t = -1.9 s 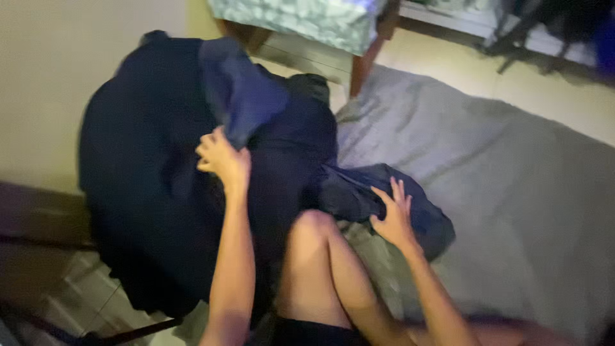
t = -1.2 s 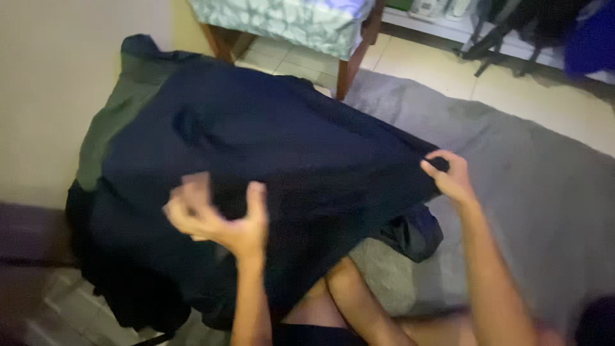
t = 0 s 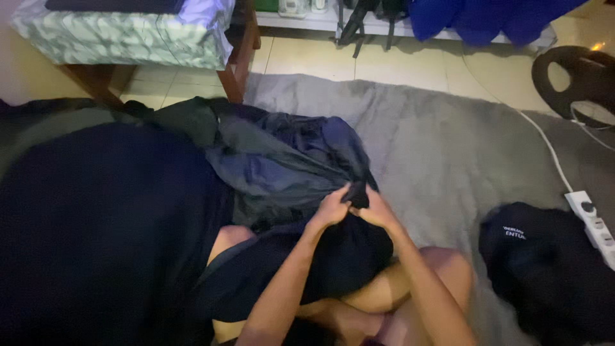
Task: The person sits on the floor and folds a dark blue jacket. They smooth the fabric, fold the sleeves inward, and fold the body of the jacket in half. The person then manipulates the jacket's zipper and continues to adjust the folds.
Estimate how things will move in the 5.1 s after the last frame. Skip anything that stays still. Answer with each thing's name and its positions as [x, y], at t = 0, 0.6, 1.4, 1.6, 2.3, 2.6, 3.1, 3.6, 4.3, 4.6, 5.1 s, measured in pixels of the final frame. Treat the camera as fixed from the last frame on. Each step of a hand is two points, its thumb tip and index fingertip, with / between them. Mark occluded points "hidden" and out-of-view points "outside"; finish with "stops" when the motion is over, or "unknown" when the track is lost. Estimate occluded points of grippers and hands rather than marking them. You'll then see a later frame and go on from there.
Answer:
dark blue jacket: [303, 197] [312, 205] [320, 207] [328, 212] [333, 216] [339, 220] [340, 219] [342, 221] [340, 224] [343, 223] [351, 221]
left hand: [352, 200]/[351, 184] [346, 211]/[346, 203] [352, 232]/[355, 219] [363, 264]/[371, 244] [314, 209]/[311, 196] [325, 227]/[324, 214] [347, 208]/[328, 168] [341, 229]/[337, 210] [334, 245]/[331, 230] [325, 245]/[327, 230] [325, 216]/[302, 199]
right hand: [347, 211]/[358, 182] [352, 216]/[351, 206] [393, 203]/[385, 195] [357, 207]/[368, 180] [376, 218]/[379, 206] [385, 224]/[395, 205] [358, 232]/[361, 212] [340, 220]/[339, 204] [354, 241]/[350, 224] [363, 230]/[362, 220] [395, 215]/[397, 179]

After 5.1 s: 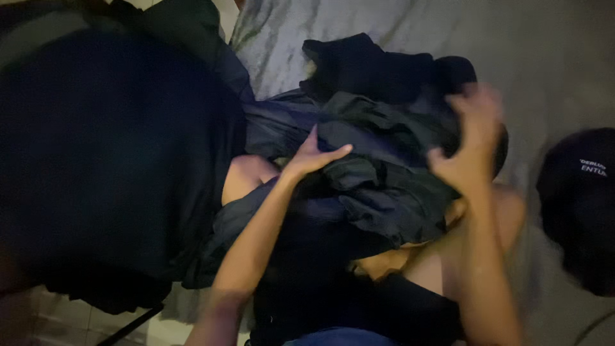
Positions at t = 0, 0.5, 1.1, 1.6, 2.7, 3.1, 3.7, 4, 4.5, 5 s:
dark blue jacket: [380, 154] [384, 154] [382, 152] [376, 123] [404, 88] [411, 85] [427, 74] [454, 47] [437, 89] [445, 82]
left hand: [348, 147]/[322, 124] [365, 155]/[337, 105] [362, 168]/[343, 144] [377, 92]/[345, 34] [361, 130]/[360, 126] [353, 118]/[353, 126] [373, 95]/[364, 109] outside [383, 145]/[370, 117] [406, 140]/[394, 85]
right hand: [437, 148]/[449, 101] [407, 126]/[416, 116] [387, 157]/[383, 128] [369, 162]/[372, 86] [371, 143]/[378, 124] [360, 149]/[367, 112] [475, 46]/[505, 34] [450, 56]/outside [517, 106]/[556, 105] [431, 106]/[421, 91]

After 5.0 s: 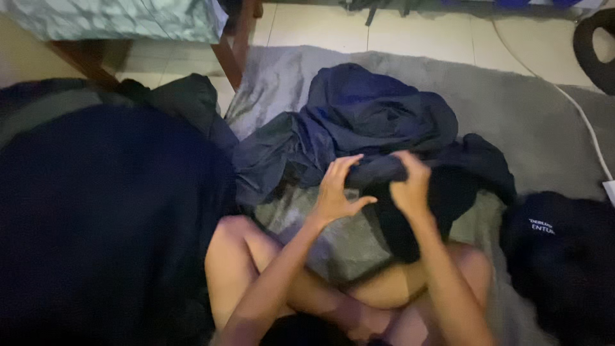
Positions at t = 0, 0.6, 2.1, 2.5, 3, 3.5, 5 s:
dark blue jacket: [404, 154] [421, 150] [408, 154] [402, 155] [393, 158] [367, 157] [347, 152]
dark gray-blue garment: [261, 161] [261, 161] [277, 195] [214, 159] [244, 144] [244, 144] hidden
left hand: [376, 201]/[362, 156] [321, 145]/[330, 122] [298, 200]/[297, 174] [184, 145]/[185, 145] [316, 169]/[344, 150] [312, 167]/[327, 131] [347, 213]/[360, 167]
right hand: [395, 172]/[386, 160] [576, 115]/[596, 115] [432, 128]/[426, 135] [391, 186]/[404, 149] [336, 204]/[338, 163] [377, 175]/[389, 138] [376, 193]/[380, 184]

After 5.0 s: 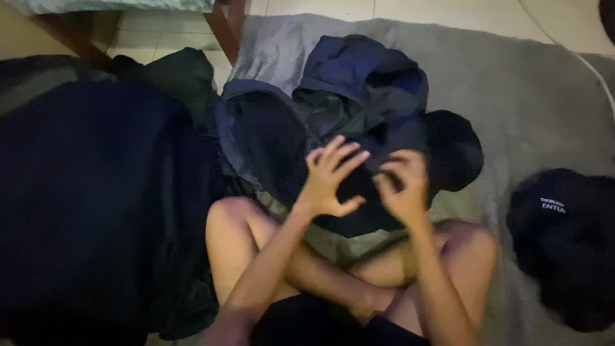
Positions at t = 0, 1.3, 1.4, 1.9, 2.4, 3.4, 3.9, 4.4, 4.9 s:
left hand: [351, 197]/[365, 150] [316, 147]/[316, 133] [317, 148]/[309, 132] [340, 159]/[343, 152] [329, 168]/[347, 147] [297, 146]/[304, 133] [305, 155]/[321, 145] [296, 134]/[302, 135] [333, 149]/[341, 147]
right hand: [381, 177]/[385, 168] [391, 179]/[406, 172] [402, 180]/[412, 181] [380, 182]/[401, 156] [404, 174]/[396, 172] [412, 161]/[416, 160] [364, 173]/[373, 147] [434, 169]/[443, 153] [393, 168]/[385, 165]

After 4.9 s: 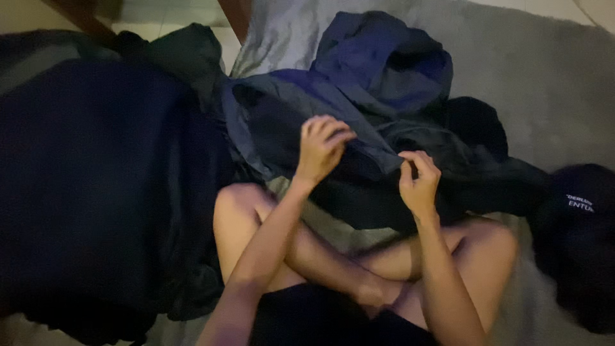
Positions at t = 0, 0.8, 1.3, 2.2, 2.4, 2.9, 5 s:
dark blue jacket: [370, 130] [393, 116] [385, 130] [440, 73] [387, 69] [396, 125] [384, 85]
left hand: [345, 137]/[354, 135] [251, 58]/[273, 49] [286, 47]/[278, 60] outside [191, 37]/[179, 23] [352, 164]/[365, 144] [184, 8]/outside
right hand: [408, 159]/[400, 156] [511, 80]/[507, 79] [472, 122]/[512, 71] unknown

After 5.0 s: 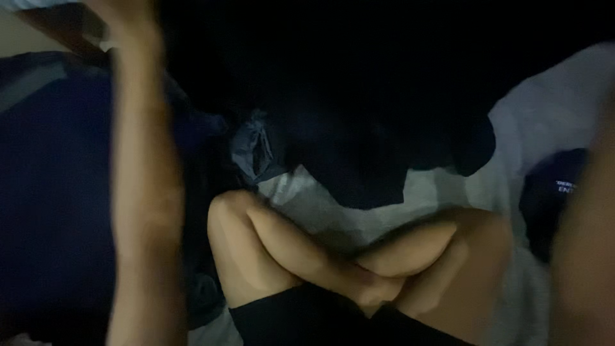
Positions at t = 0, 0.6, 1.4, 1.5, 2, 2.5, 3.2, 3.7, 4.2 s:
dark blue jacket: [365, 82] [353, 111] [346, 108] [342, 110] [340, 113] [324, 112] [344, 117] [342, 113] [352, 117]
left hand: [160, 18]/outside [334, 179]/[325, 120] [249, 133]/[219, 91] [301, 145]/[287, 100] [346, 142]/[348, 143] [175, 107]/[134, 104] [325, 153]/[322, 123] [278, 118]/[287, 87] [305, 124]/[326, 70]

